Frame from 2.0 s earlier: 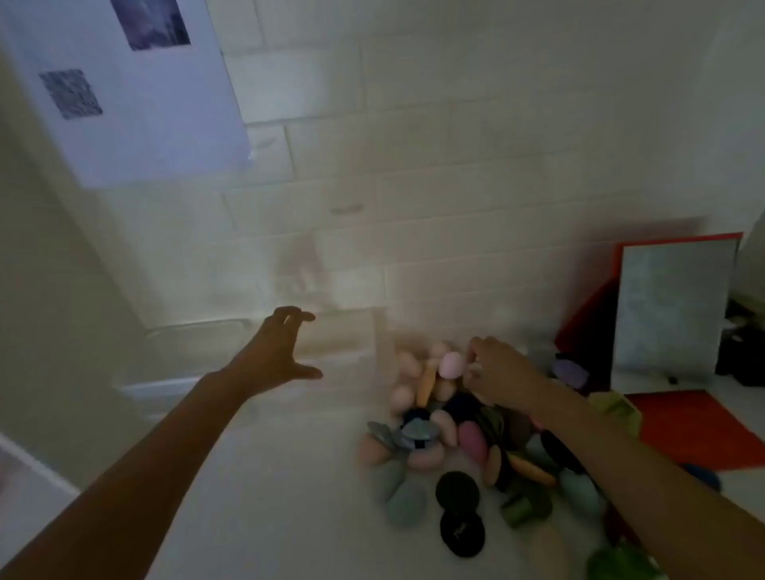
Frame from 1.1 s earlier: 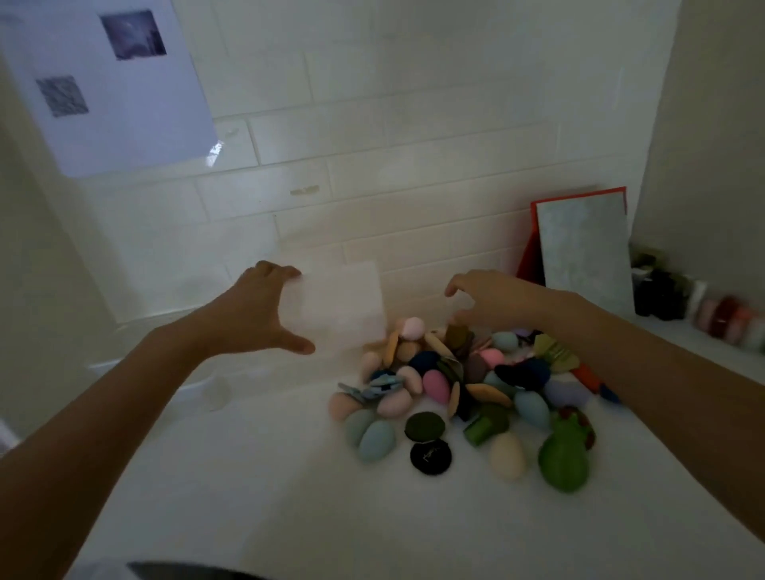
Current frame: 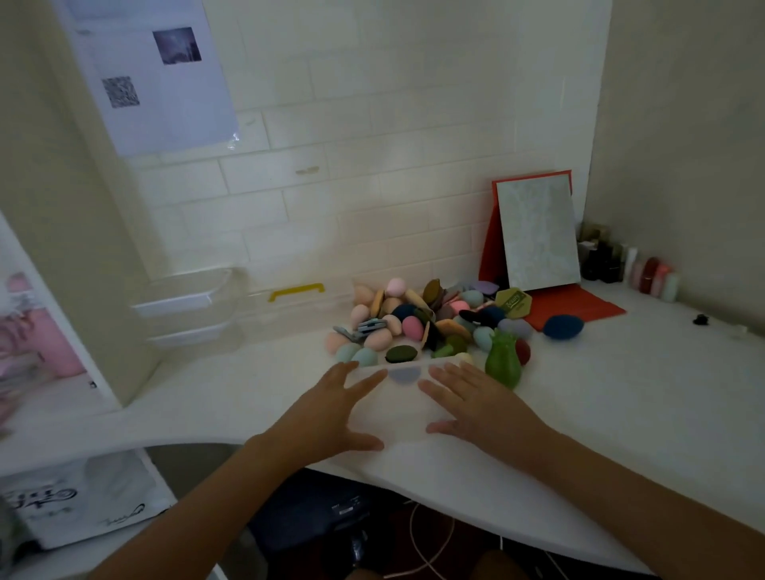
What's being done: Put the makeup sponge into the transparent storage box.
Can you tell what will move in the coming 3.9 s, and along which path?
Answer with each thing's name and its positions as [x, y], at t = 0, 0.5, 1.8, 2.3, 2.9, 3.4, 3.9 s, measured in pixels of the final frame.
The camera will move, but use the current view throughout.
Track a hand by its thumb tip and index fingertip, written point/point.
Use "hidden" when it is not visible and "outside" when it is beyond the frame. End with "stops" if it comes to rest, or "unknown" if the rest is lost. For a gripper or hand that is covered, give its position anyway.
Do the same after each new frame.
transparent storage box with hinged lid: [400, 407] [399, 401] [385, 408] [385, 408] [385, 408] [385, 400] [384, 390]
orange puff with olive back: [513, 301] [513, 301] hidden [509, 303] [384, 354] [335, 411] [330, 416]
left hand: [388, 443]/[386, 365] [390, 409]/[377, 359] [335, 353]/[330, 327] [360, 386]/[355, 407] [351, 404]/[335, 429] [354, 447]/[338, 381] [355, 456]/[349, 381]
right hand: [425, 409]/[430, 393] [415, 394]/[428, 376] [491, 285]/[491, 278] [511, 303]/[502, 297] [378, 351]/[409, 353] [332, 407]/[360, 417] [328, 418]/[352, 434]

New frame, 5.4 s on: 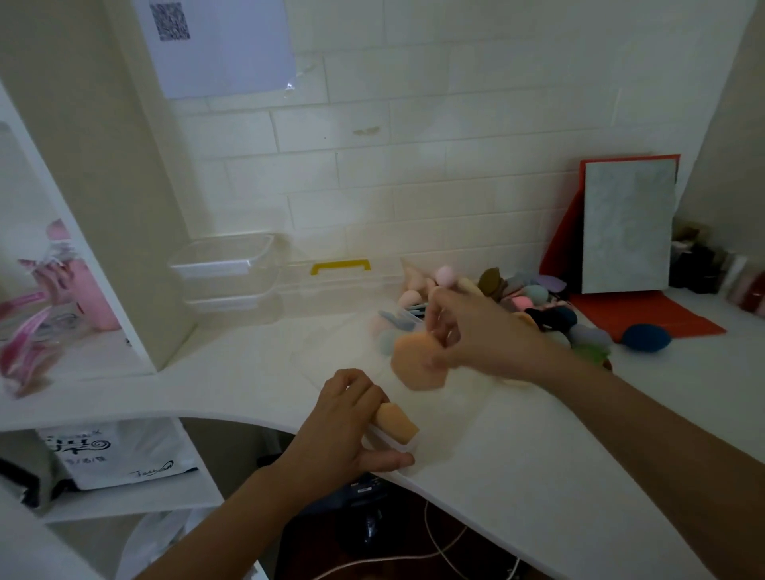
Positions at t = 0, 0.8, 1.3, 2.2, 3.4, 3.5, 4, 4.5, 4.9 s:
transparent storage box with hinged lid: [424, 404] [426, 391] [430, 387] [434, 401] [432, 391] stops
flat orange puff: [420, 360] [399, 404] [404, 412] [412, 418] stops
flat beige puff: [470, 287] [470, 287] [470, 287] hidden hidden hidden [411, 397] [420, 402] [421, 406]
flat orange puff: [517, 323] [517, 323] [517, 323] [517, 323] [517, 323] [517, 323] [517, 323] [508, 318] [507, 303]
left hand: [417, 458]/[392, 416] [422, 462]/[392, 382] [423, 458]/[412, 392] [425, 471]/[407, 419] [430, 469]/[414, 411] [430, 471]/[416, 411] [428, 470]/[428, 378] [432, 470]/[413, 410] [431, 466]/[416, 413]
right hand: [424, 366]/[425, 333] [401, 415]/[410, 417] [406, 415]/[424, 437] [463, 292]/[467, 291] [403, 372]/[407, 374] [404, 372]/[407, 375] [405, 395]/[415, 416] [510, 319]/[512, 319] [515, 298]/[518, 298]

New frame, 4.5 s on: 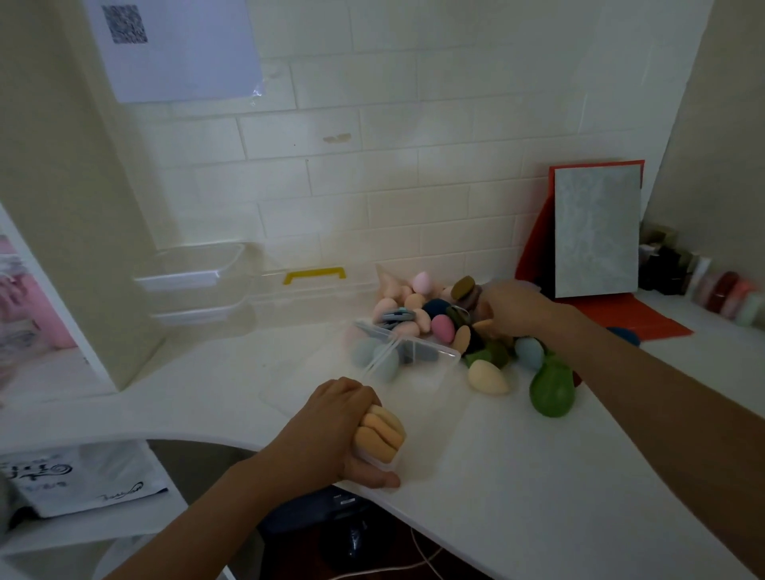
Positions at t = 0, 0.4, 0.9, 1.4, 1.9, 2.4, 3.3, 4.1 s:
transparent storage box with hinged lid: [406, 397] [405, 400] [404, 405] [406, 400] [406, 398] [363, 422] [296, 406] [347, 385]
orange puff with olive back: [374, 445] [374, 447] [378, 444] [378, 443] [377, 444] [320, 482] [238, 445] [296, 418]
flat orange puff: [382, 429] [383, 432] [385, 430] [386, 427] [384, 429] [330, 467] [249, 434] [307, 409]
flat beige puff: [388, 419] [391, 422] [391, 418] [390, 415] [387, 416] [338, 455] [258, 425] [316, 401]
flat orange puff: [484, 325] [483, 310] [399, 390] [389, 395] [392, 406] [350, 443] [275, 418] [328, 396]
left hand: [402, 489]/[384, 426] [401, 485]/[387, 428] [408, 481]/[389, 419] [407, 483]/[390, 393] [404, 478]/[403, 388] [346, 494]/[347, 453] [263, 473]/[282, 411] [324, 439]/[333, 386]
right hand: [484, 326]/[487, 326] [488, 306]/[492, 305] [408, 379]/[410, 385] [394, 401]/[393, 409] [386, 419]/[387, 427] [415, 332]/[411, 325] [360, 378]/[339, 344] [419, 343]/[403, 338]

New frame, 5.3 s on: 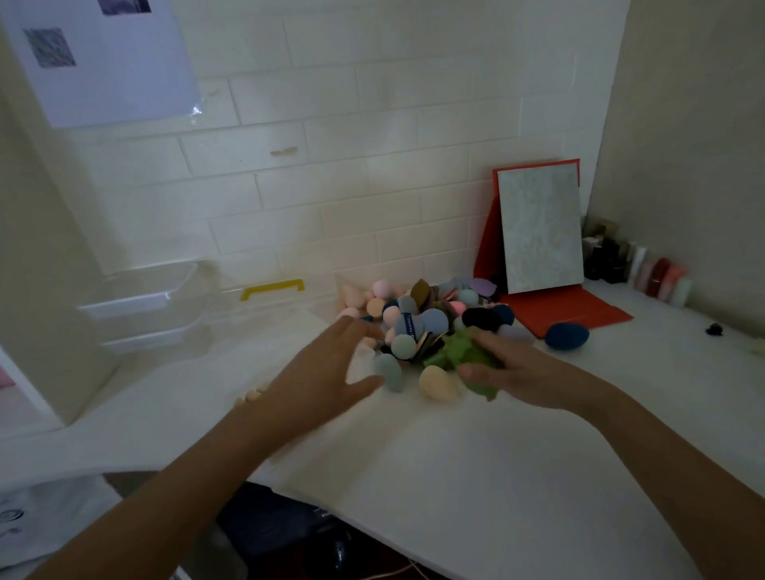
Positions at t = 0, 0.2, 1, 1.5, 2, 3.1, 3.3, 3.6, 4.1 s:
green vase-shaped sponge case: [471, 359] [466, 384] [453, 426] [473, 420] [473, 403] [437, 378] [438, 377] [441, 373] [452, 379]
round green case lid: hidden [490, 383] [470, 432] [489, 425] hidden [491, 333] [485, 348] [486, 362] [536, 472]
green mushroom-shaped sponge with handle: [443, 357] [443, 357] [443, 357] [443, 357] [443, 357] [463, 334] [459, 349] [453, 354] [460, 363]
left hand: [389, 375]/[390, 330] [434, 420]/[433, 348] [452, 449]/[455, 423] [466, 434]/[463, 413] [470, 409]/[464, 400] [460, 387]/[440, 370] [460, 384]/[446, 376] [460, 383]/[450, 380] [465, 386]/[446, 370]
right hand: [455, 371]/[443, 344] [464, 404]/[469, 375] [457, 437]/[436, 388] [488, 428]/[472, 400] [485, 399]/[467, 380] [470, 338]/[467, 312] [463, 355]/[456, 331] [469, 325]/[450, 342] [461, 341]/[457, 352]

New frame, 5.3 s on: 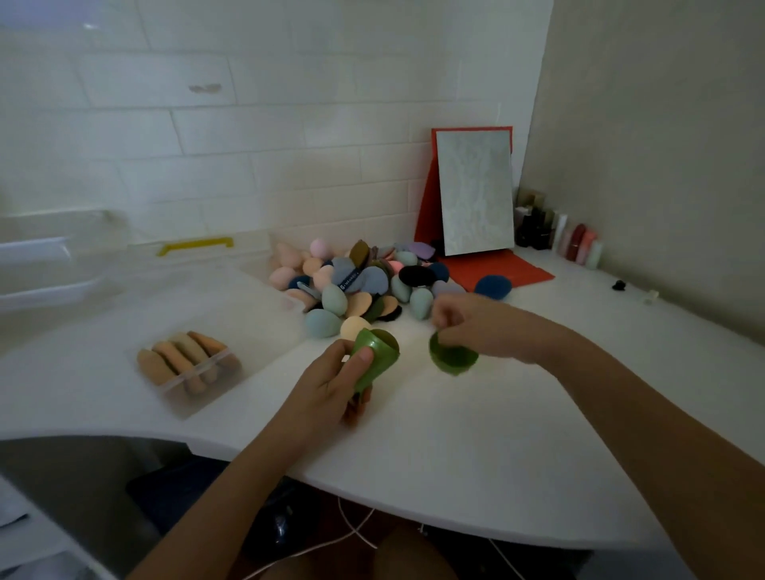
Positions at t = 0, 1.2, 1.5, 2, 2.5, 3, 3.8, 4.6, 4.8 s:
transparent storage box with hinged lid: [227, 347] [227, 347] [227, 347] [227, 347] [218, 334] [217, 349] [218, 361] [244, 370] [241, 369]
green vase-shaped sponge case: [373, 356] [361, 351] [355, 355] [338, 339] [292, 276] [243, 320] [231, 332] [254, 323] [247, 322]
round green case lid: [453, 353] [380, 334] [375, 340] [376, 331] [326, 286] hidden hidden hidden hidden
left hand: [371, 346]/[375, 366] [361, 340]/[362, 358] [364, 350]/[361, 363] [359, 367]/[341, 317] [229, 327]/[243, 334] [226, 330]/[192, 359] [214, 338]/[255, 334] [259, 334]/[263, 345] [255, 341]/[260, 341]
right hand: [429, 341]/[439, 335] [357, 315]/[354, 333] [355, 313]/[357, 333] [336, 324]/[333, 319] [273, 292]/[294, 267] [220, 322]/[236, 296] [240, 308]/[259, 318] [419, 312]/[440, 303] [419, 311]/[430, 293]

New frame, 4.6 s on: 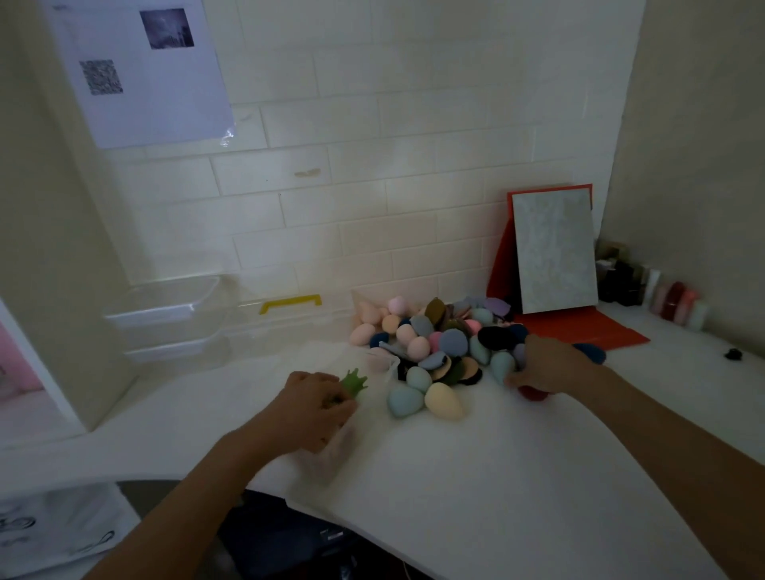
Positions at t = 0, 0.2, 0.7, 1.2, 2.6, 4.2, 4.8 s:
transparent storage box with hinged lid: [335, 428] [333, 428] [329, 429] [336, 430] [320, 413] [325, 400] [317, 403]
orange puff with olive back: hidden hidden hidden [291, 450] [300, 439] [292, 432] [284, 431]
flat orange puff: hidden hidden hidden [304, 440] [309, 429] [306, 417] [297, 416]
flat beige puff: hidden hidden hidden [317, 432] [317, 420] [317, 407] [309, 406]
flat orange puff: hidden hidden hidden [330, 425] [327, 411] [329, 399] [322, 398]
green vase-shaped sponge case: [348, 387] [343, 387] [333, 390] [346, 395] [328, 378] [336, 374] [332, 381]
dark red egg sponge: [533, 389] [529, 387] [357, 383] [367, 394] [348, 381] stops
small navy sponge: [379, 340] [379, 340] hidden hidden hidden [354, 365] [351, 363]
left hand: [353, 399]/[354, 408] [349, 405]/[354, 406] [345, 404]/[349, 401] [357, 389]/[338, 403] [342, 370]/[317, 358] [348, 358]/[352, 352] [346, 366]/[342, 348]
right hand: [502, 378]/[524, 370] [502, 378]/[513, 359] [339, 378]/[351, 363] [355, 373]/[364, 376] [371, 336]/[375, 331] [446, 330]/[447, 328] [510, 350]/[508, 342]

